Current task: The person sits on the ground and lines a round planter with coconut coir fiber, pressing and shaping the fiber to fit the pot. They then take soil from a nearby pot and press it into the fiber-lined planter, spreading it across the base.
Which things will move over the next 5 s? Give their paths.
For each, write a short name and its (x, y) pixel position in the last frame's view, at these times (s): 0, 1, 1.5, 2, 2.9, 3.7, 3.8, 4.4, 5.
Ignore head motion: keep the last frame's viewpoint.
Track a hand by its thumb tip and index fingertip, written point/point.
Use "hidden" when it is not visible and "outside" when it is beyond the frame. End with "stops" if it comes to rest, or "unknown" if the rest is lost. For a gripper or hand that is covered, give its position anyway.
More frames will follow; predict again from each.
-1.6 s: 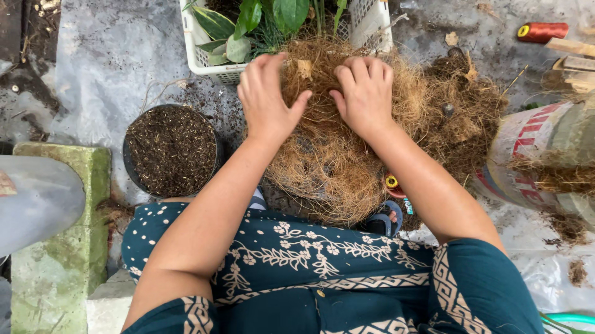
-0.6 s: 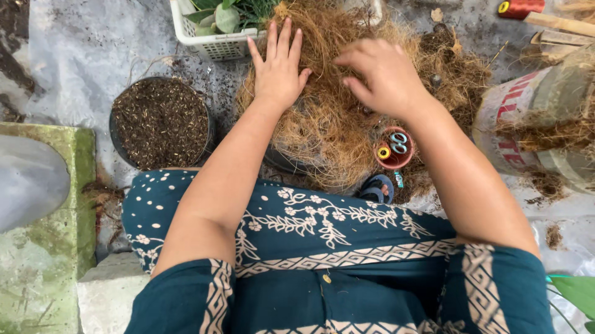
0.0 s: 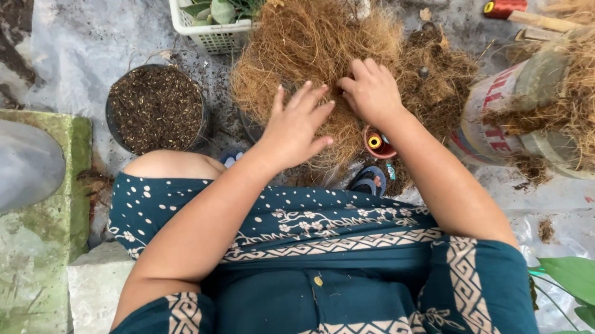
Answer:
matted brown coir fiber layer: (311, 76) (314, 71) (311, 73) (313, 71) (314, 65) (314, 57) (314, 54) (314, 59) (317, 55)
thin dark husk strip: hidden hidden (385, 55) outside hidden hidden hidden hidden hidden
left hand: (329, 138)/(331, 99) (332, 76)/(336, 64) (321, 65)/(323, 58) (329, 79)/(326, 33) (307, 93)/(307, 70) (291, 112)/(292, 95) (285, 99)/(291, 90) (288, 104)/(289, 76) (286, 112)/(265, 82)
right hand: (346, 91)/(343, 83) (358, 76)/(360, 72) (473, 50)/(482, 45) (522, 27)/outside (327, 111)/(329, 102) (320, 96)/(324, 87) (322, 96)/(325, 86) (305, 107)/(298, 72) (310, 81)/(307, 63)

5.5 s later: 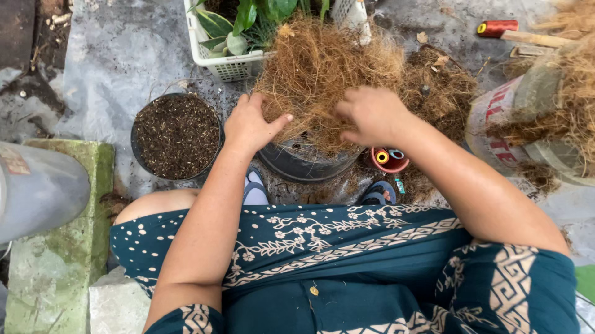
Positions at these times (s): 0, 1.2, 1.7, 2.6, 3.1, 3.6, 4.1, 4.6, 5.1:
matted brown coir fiber layer: (325, 83) (328, 89) (331, 100) (327, 104) (325, 108) (327, 110) (325, 111) (326, 112) (323, 108)
left hand: (289, 122)/(264, 102) (281, 90)/(275, 85) (283, 95)/(276, 98) (291, 100)/(279, 94) (282, 93)/(270, 77) (296, 87)/(284, 63) (321, 104)/(311, 71) (325, 109)/(318, 76) (326, 109)/(315, 76)
right hand: (349, 136)/(342, 114) (304, 92)/(307, 77) (309, 132)/(311, 125) (327, 56)/(326, 50) (323, 63)/(329, 45) (321, 71)/(318, 52) (322, 65)/(320, 58) (322, 60)/(327, 57) (333, 49)/(339, 35)

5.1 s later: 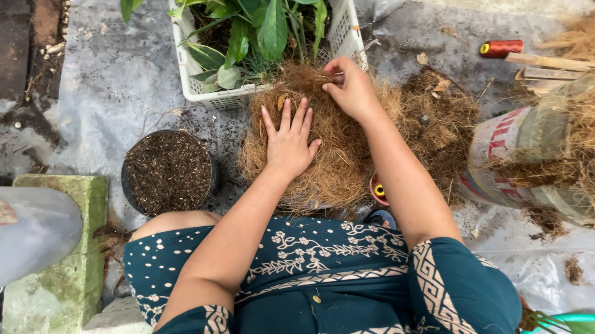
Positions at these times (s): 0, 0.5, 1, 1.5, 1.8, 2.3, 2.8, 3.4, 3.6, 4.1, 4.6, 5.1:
matted brown coir fiber layer: (316, 141) (318, 146) (318, 142) (320, 137) (319, 138) (318, 137) (316, 132) (321, 126) (320, 127) stops
left hand: (319, 141)/(307, 108) (305, 123)/(297, 97) (307, 120)/(296, 110) (296, 114)/(287, 112) (313, 128)/(292, 106) (303, 128)/(297, 96) (270, 110)/(254, 95) (266, 127)/(260, 117) (266, 129)/(257, 111) (301, 173)/(300, 136) (333, 195)/(341, 170) (326, 190)/(324, 173)
right hand: (324, 83)/(330, 70) (326, 115)/(300, 78) (318, 109)/(317, 103) (343, 83)/(344, 78) (326, 100)/(322, 90) (304, 127)/(309, 91) (321, 116)/(316, 94) (319, 182)/(310, 160) (338, 171)/(320, 156) (323, 192)/(318, 182) (357, 173)/(352, 159) (373, 159)/(365, 151)

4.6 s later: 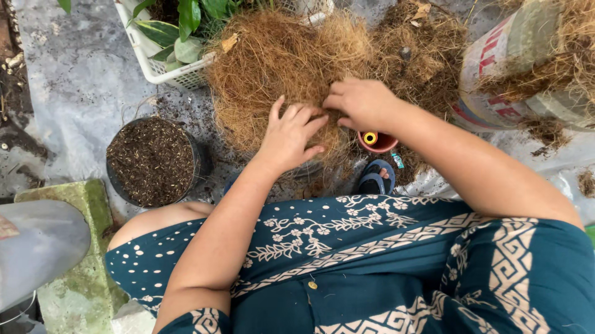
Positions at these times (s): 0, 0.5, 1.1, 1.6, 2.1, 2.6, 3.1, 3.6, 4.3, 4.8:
left hand: (318, 147)/(321, 119) (310, 144)/(305, 127) (315, 123)/(310, 92) (316, 121)/(313, 95) (321, 95)/(305, 67) (318, 93)/(312, 77) (316, 90)/(308, 75) (306, 86)/(301, 81) (348, 140)/(327, 105) (330, 119)/(319, 109)
right hand: (340, 120)/(331, 106) (352, 101)/(343, 95) (330, 85)/(327, 73) (347, 33)/outside (331, 55)/(330, 43) (325, 73)/(326, 63) (329, 59)/(327, 53) (331, 61)/(340, 56) (331, 91)/(326, 77) (343, 78)/(336, 70)

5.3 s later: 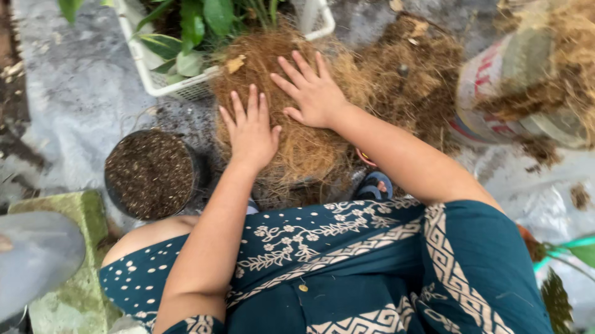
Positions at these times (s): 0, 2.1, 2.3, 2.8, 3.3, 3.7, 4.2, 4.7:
matted brown coir fiber layer: (290, 104) (285, 136) stops
loose golden coir clump: hidden hidden (381, 57) (273, 78) (264, 82) (256, 75) (264, 70) (265, 70)
left hand: (279, 128)/(260, 93) (340, 128)/(344, 103) (334, 123)/(336, 96) (289, 101)/(281, 88) (237, 83)/(243, 81) (208, 83)/(221, 74) (237, 83)/(248, 72) (299, 93)/(297, 84)

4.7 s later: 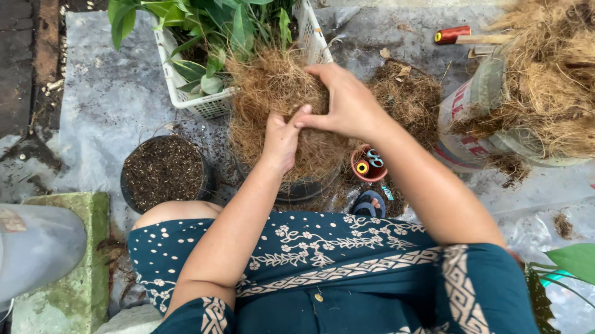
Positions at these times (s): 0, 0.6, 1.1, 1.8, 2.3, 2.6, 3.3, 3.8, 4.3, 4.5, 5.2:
loose golden coir clump: (279, 85) (291, 80) (277, 83) (273, 80) (270, 82) (284, 81) (274, 84) (285, 79) (282, 81) (288, 81) (289, 77)
left hand: (304, 107)/(302, 102) (274, 87)/(264, 80) (275, 94)/(269, 86) (282, 92)/(276, 85) (280, 95)/(276, 90) (271, 91)/(264, 86) (281, 101)/(272, 94) (290, 108)/(284, 87) (287, 104)/(279, 89) (265, 94)/(258, 84) (260, 93)/(259, 85)
right hand: (300, 120)/(313, 64) (328, 76)/(330, 70) (309, 73)/(306, 72) (306, 76)/(304, 75) (289, 105)/(291, 91) (321, 69)/(324, 52) (303, 96)/(303, 78) (291, 103)/(301, 76) (298, 97)/(297, 83) (323, 76)/(323, 68) (324, 80)/(330, 62)

